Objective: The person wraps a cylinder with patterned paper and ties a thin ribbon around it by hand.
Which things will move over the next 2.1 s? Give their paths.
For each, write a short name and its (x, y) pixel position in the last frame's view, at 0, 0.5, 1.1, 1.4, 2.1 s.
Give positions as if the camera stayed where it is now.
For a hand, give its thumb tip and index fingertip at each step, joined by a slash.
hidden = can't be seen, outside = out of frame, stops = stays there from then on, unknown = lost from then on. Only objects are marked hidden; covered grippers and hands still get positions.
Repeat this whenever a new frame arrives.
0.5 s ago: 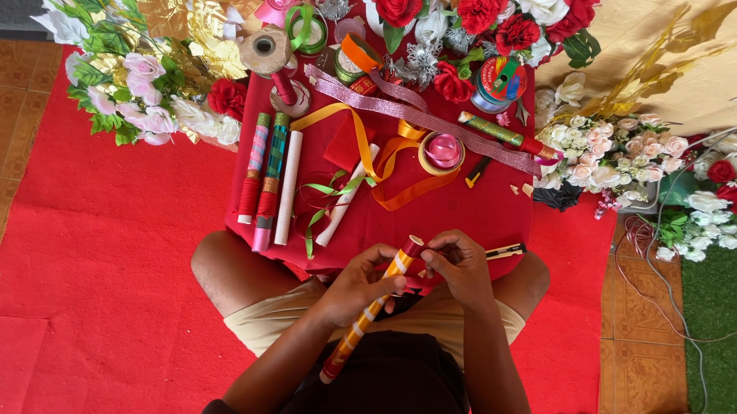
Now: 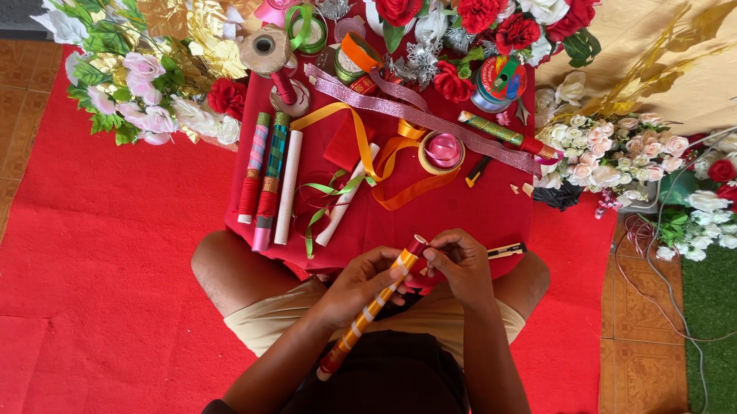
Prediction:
left hand: (401, 270)/(410, 258) (405, 279)/(409, 261) (406, 286)/(410, 263) (403, 276)/(411, 262) (401, 282)/(411, 266)

